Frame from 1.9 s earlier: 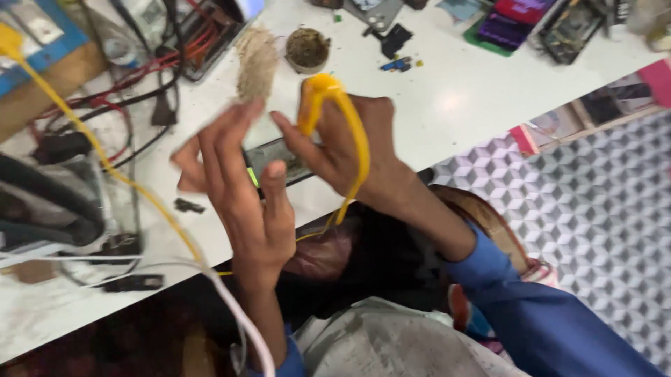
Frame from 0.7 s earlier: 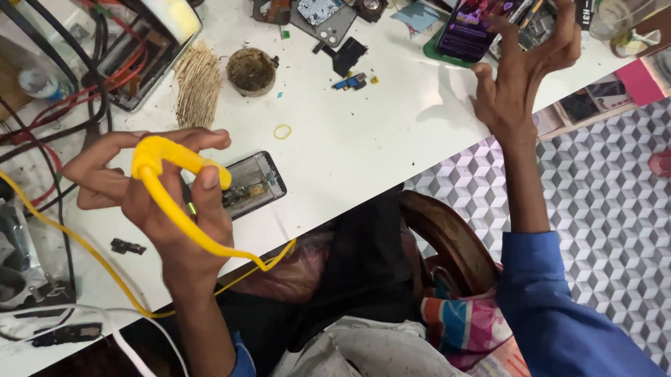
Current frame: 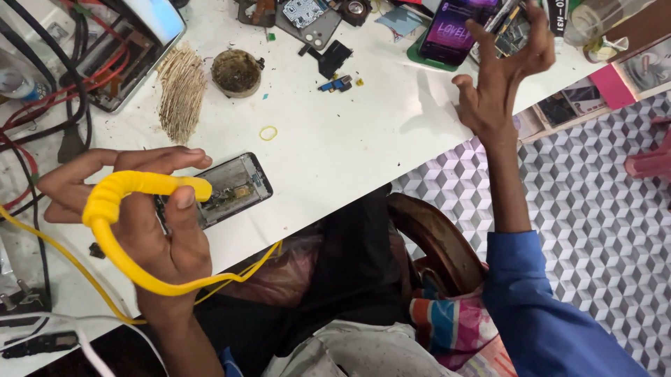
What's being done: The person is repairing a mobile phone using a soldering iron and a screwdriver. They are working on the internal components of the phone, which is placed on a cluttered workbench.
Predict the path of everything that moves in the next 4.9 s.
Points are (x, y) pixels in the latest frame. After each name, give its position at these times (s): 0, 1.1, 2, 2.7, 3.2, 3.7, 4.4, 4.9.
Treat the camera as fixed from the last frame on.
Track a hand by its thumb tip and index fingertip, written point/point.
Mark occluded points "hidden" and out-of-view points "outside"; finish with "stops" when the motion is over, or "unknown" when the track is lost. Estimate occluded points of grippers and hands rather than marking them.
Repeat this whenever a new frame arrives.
yellow soldering iron: (183, 186) (185, 190) (200, 194) (212, 226) (220, 226) (215, 224) (189, 229) (176, 229)
left hand: (191, 173)/(193, 173) (208, 178)/(205, 180) (228, 195)/(224, 183) (238, 219)/(224, 183) (244, 222)/(230, 186) (244, 227)/(221, 191) (207, 226)/(198, 201) (181, 230)/(197, 198)
right hand: (458, 77)/(472, 33) (462, 79)/(496, 16) (445, 79)/(477, 24) (449, 84)/(535, 33) (447, 78)/(515, 17) (467, 56)/outside (463, 97)/(476, 37) (482, 56)/outside

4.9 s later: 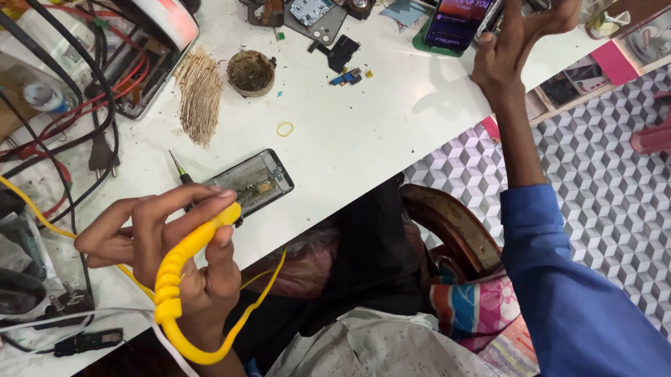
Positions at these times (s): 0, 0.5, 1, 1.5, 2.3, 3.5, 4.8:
yellow soldering iron: (217, 221) (225, 223) (238, 224) (233, 224) (230, 233) (235, 270) (295, 225)
small green circuit board: (256, 190) (256, 190) (256, 190) (256, 190) (256, 190) (256, 190) (243, 171)
left hand: (223, 220)/(231, 192) (247, 215)/(242, 197) (262, 212)/(249, 200) (253, 222)/(243, 202) (243, 225)/(236, 206) (255, 277)/(249, 254) (315, 229)/(313, 218)
right hand: (487, 40)/outside (488, 61)/(495, 8) (470, 49)/outside (478, 43)/outside (461, 38)/(484, 5) (487, 29)/outside (520, 49)/(557, 40)

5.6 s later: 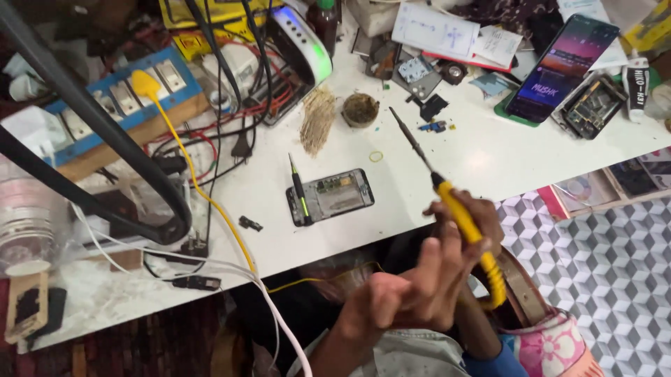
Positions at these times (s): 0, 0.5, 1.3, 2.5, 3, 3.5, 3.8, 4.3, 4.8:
yellow soldering iron: (452, 202) (439, 132) (427, 152) (418, 138) (429, 126) (446, 146) (457, 151) (451, 160) (449, 160)
black and green screwdriver: (300, 192) (300, 192) (300, 192) (300, 192) (303, 192) (297, 198) (285, 199) (313, 164) (320, 165)
left hand: (453, 265)/(465, 245) (328, 207)/(275, 191) (314, 202)/(273, 201) (312, 207)/(286, 214) (327, 205)/(292, 202) (298, 214)/(287, 212) (292, 186)/(281, 191) (304, 156)/(310, 155) (317, 152)/(318, 156)
right hand: (438, 206)/(459, 193) (430, 134)/(435, 121) (414, 150)/(427, 137) (406, 138)/(412, 127) (425, 132)/(427, 115) (437, 150)/(447, 135) (457, 159)/(463, 143) (470, 151)/(453, 149) (467, 150)/(451, 154)

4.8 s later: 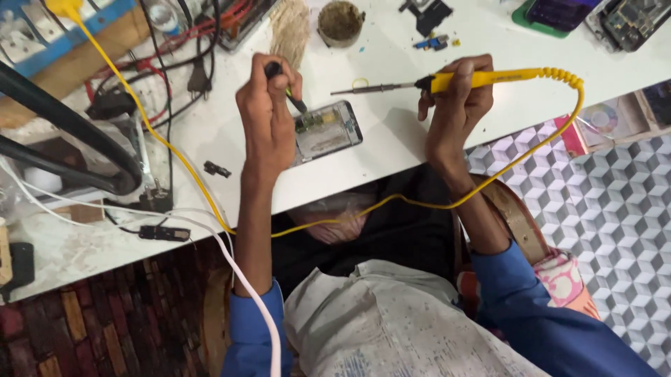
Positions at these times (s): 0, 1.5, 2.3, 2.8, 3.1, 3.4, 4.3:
yellow soldering iron: (449, 82) (448, 86) (450, 86) (457, 84) (453, 87) (435, 102) (454, 108)
black and green screwdriver: (289, 92) (281, 101) (299, 97) (294, 96) (289, 104) (276, 106) (273, 118)
left hand: (280, 73)/(288, 81) (268, 90)/(281, 86) (290, 83)/(304, 81) (290, 80)/(297, 81) (280, 93)/(292, 90) (259, 93)/(271, 92) (265, 113)/(278, 111)
right hand: (472, 66)/(453, 73) (467, 70)/(453, 78) (473, 68)/(453, 80) (485, 64)/(462, 75) (475, 67)/(455, 79) (451, 79)/(438, 89) (482, 81)/(464, 100)

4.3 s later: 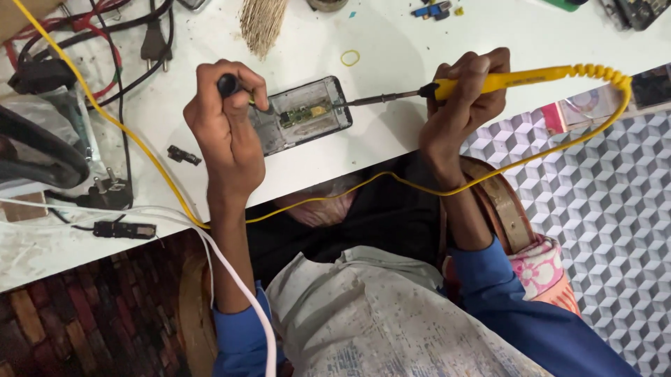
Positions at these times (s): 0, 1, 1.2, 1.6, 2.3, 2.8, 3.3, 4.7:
yellow soldering iron: (453, 88) (456, 80) (451, 81) (444, 90) (444, 88) (439, 87) (442, 89) (392, 88)
black and green screwdriver: (247, 96) (267, 98) (267, 98) (270, 98) (267, 98) (272, 96) (270, 96) (259, 109)
left hand: (237, 90)/(254, 87) (263, 83)/(277, 80) (263, 87)/(277, 80) (263, 85)/(277, 89) (265, 85)/(279, 81) (270, 80)/(284, 83) (270, 78)/(283, 82) (251, 98)/(266, 97)
right hand: (487, 59)/(464, 79) (495, 57)/(469, 66) (488, 56)/(466, 67) (479, 65)/(459, 76) (474, 64)/(454, 78) (467, 66)/(443, 82) (466, 65)/(455, 79) (367, 65)/(402, 87)

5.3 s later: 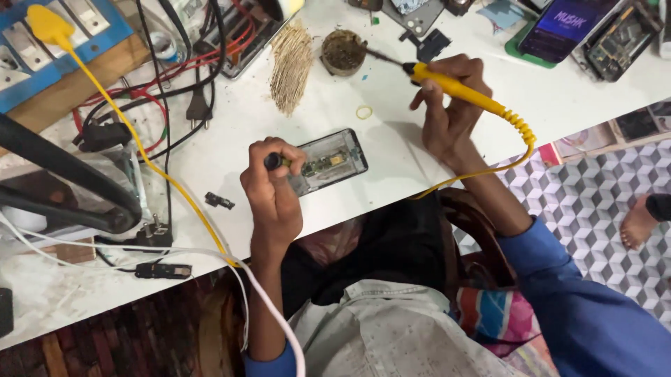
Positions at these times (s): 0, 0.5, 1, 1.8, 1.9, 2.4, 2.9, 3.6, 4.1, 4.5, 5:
yellow soldering iron: (432, 79) (396, 86) (411, 86) (445, 113) (438, 122) (443, 133) (454, 127) (461, 127) (447, 140) (444, 144) (428, 155)
black and green screwdriver: (285, 163) (279, 172) (276, 176) (273, 173) (273, 175) (273, 180) (264, 183) (280, 176) (285, 177) (286, 174) (278, 181)
left hand: (278, 157)/(291, 154) (275, 171)/(281, 165) (271, 168)/(280, 171) (272, 176)/(275, 164) (272, 178)/(275, 165) (272, 181)/(276, 171) (260, 176)/(268, 175) (277, 170)/(286, 170) (283, 176)/(291, 170) (284, 175)/(293, 170) (274, 175)/(280, 177)
right hand: (425, 77)/(433, 69) (375, 89)/(395, 72) (389, 94)/(414, 72) (442, 127)/(445, 101) (433, 134)/(438, 111) (450, 132)/(446, 125) (469, 123)/(459, 117) (489, 113)/(473, 120) (468, 124)/(457, 129) (459, 129)/(453, 133) (420, 135)/(428, 141)

